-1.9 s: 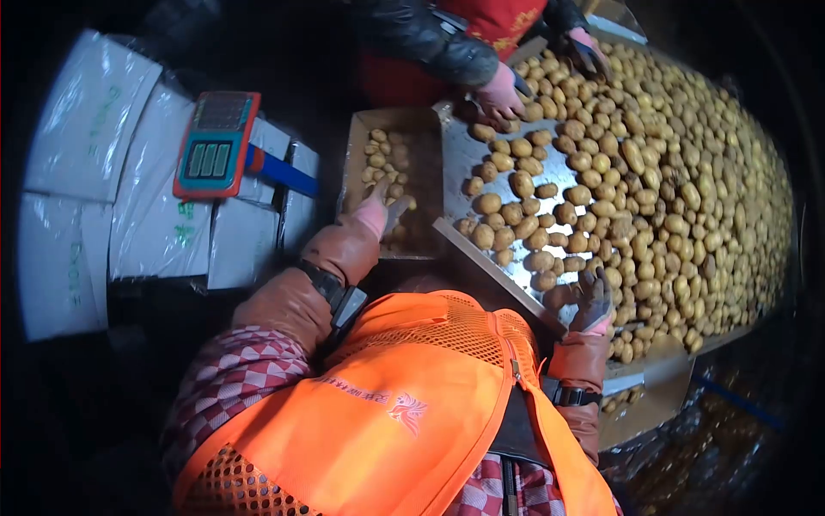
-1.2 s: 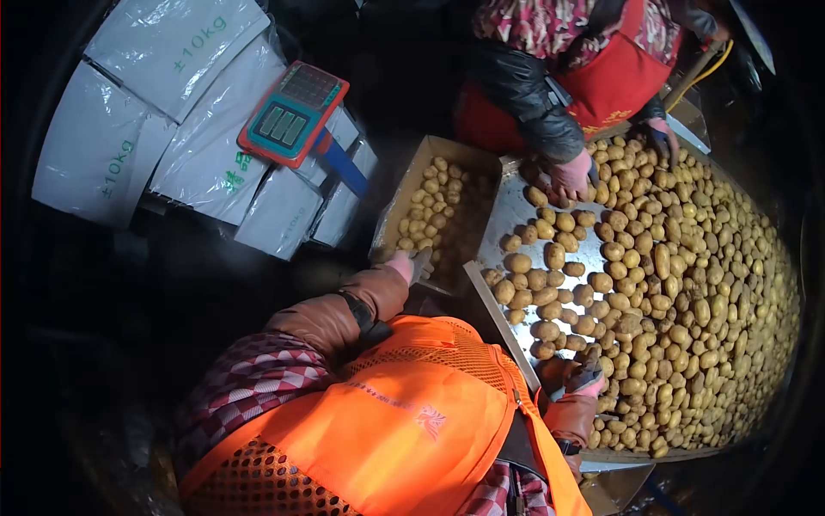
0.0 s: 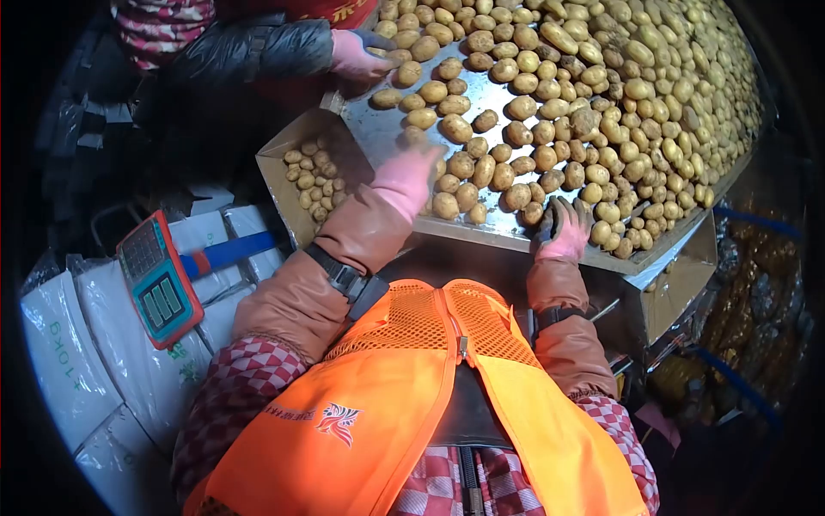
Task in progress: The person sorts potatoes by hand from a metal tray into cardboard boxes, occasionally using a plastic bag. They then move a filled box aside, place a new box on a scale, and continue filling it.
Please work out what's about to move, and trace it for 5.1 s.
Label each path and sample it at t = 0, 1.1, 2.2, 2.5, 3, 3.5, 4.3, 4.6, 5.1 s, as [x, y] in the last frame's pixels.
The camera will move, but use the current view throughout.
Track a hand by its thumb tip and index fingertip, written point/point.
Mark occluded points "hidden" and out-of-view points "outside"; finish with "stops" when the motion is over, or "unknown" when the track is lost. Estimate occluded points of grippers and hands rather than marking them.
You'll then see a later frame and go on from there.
left hand: [415, 172]/[436, 151] [488, 192]/[511, 174] [567, 123]/[577, 98] [563, 116]/[566, 97] [601, 154]/[611, 143] [608, 153]/[611, 146] [600, 153]/[611, 142] [509, 183]/[519, 167] [451, 180]/[435, 156]
right hand: [548, 216]/[554, 199] [552, 216]/[562, 195] [551, 220]/[561, 195] [553, 218]/[563, 196] [576, 238]/[580, 222] [641, 252]/[644, 241] [618, 243]/[628, 223] [619, 243]/[626, 223] [611, 189]/[608, 188]

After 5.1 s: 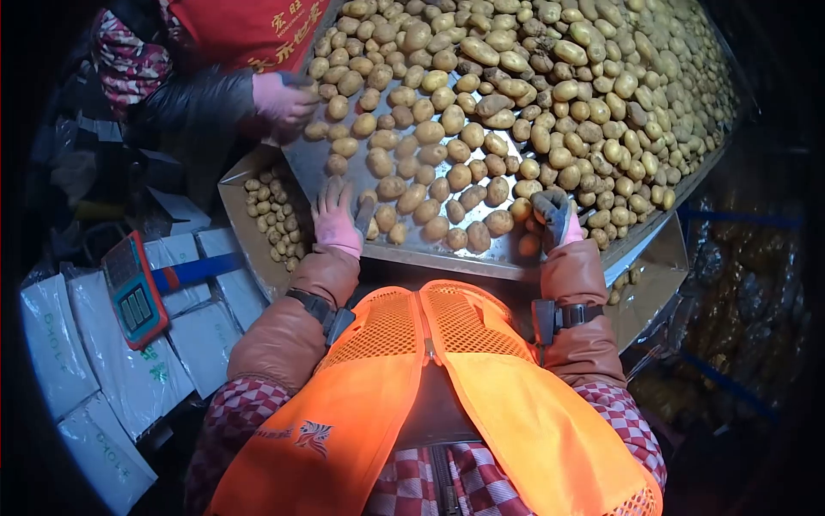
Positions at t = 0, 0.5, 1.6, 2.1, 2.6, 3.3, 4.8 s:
pale yellow potato: hidden hidden hidden hidden hidden [241, 215] [254, 237]
left hand: [367, 202]/[351, 181] [360, 206]/[351, 187] [357, 208]/[350, 193] [283, 219]/[270, 205] [278, 179]/[274, 179] [233, 204]/[237, 205] [247, 238]/[258, 226]
right hand: [537, 199]/[535, 198] [517, 171]/[515, 166] [444, 181]/[443, 179] [431, 232]/[430, 203] [424, 220]/[431, 200] [428, 218]/[434, 200] [436, 222]/[439, 206]

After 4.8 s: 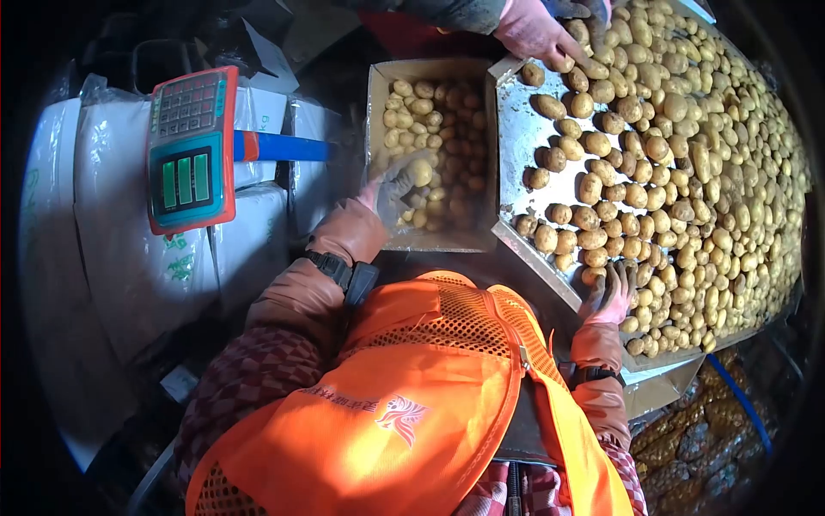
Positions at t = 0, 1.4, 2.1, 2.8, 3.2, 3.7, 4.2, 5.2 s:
plastic-lined cardboard box of potatoes: [429, 155] [429, 155] [429, 155] [429, 155] [429, 155] [429, 155] [424, 161] [442, 198]
left hand: [418, 172]/[425, 158] [352, 208]/[347, 197] [558, 173]/[555, 159] [446, 182]/[443, 144] [338, 216]/[329, 208] [350, 243]/[334, 239] [373, 206]/[372, 198] [404, 186]/[418, 185]

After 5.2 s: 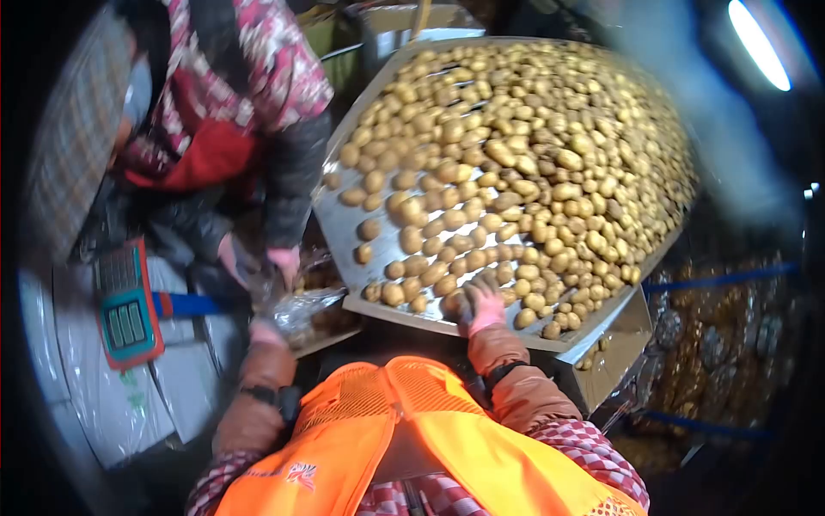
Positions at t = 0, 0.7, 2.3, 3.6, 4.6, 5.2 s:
white cardboard box with clear plastic liner: hidden hidden hidden hidden [416, 239] [429, 220]
left hand: [276, 303]/[286, 299] [290, 379]/[282, 372] [279, 411]/[274, 394] unknown
right hand: [462, 300]/[467, 286] [466, 303]/[470, 289] [472, 273]/[472, 269] [471, 301]/[472, 291] [547, 366]/[566, 314] [495, 318]/[487, 308]

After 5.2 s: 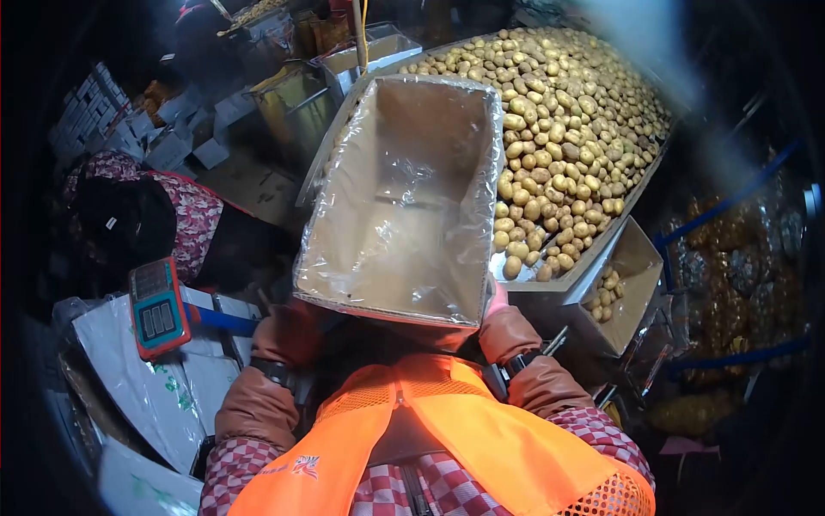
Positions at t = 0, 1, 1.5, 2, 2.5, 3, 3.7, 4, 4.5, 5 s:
white cardboard box with clear plastic liner: [406, 206] [267, 290] [271, 317] [295, 330] [297, 324] [302, 320] [312, 315] [318, 305] [325, 285] [314, 284]
left hand: [330, 303]/[324, 292] [222, 380]/[226, 368] [245, 398]/[242, 393] [272, 387]/[266, 383] [278, 383]/[275, 378] [287, 372]/[283, 372] [304, 364]/[302, 362] [309, 353]/[307, 350] [315, 325]/[310, 324] [316, 328]/[312, 324]
right hand: [478, 268]/[471, 264] [497, 266]/[501, 251] [495, 270]/[499, 253] [549, 179]/[556, 182] [526, 234]/[536, 189] [509, 262]/[509, 247] stops

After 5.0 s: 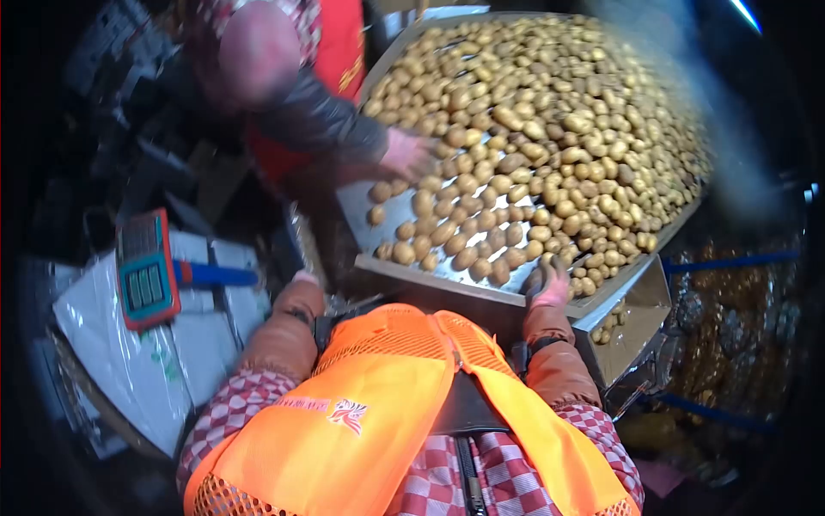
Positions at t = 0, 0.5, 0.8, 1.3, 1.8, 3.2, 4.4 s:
white cardboard box with clear plastic liner: [322, 252] [320, 259] [312, 238] [331, 192] stops
oval yellow potato: hidden hidden hidden hidden hidden [556, 254] [604, 279]
left hand: [318, 303]/[314, 295] [302, 288]/[301, 288] [299, 281]/[294, 273] [402, 224]/[408, 204] [424, 219]/[432, 196] [534, 174]/[531, 160] [480, 150]/[481, 130]
right hand: [537, 274]/[543, 262] [537, 273]/[543, 262] [539, 271]/[545, 261] [541, 271]/[546, 261] [541, 271]/[548, 261] [565, 252]/[562, 240] [621, 287]/[613, 265]

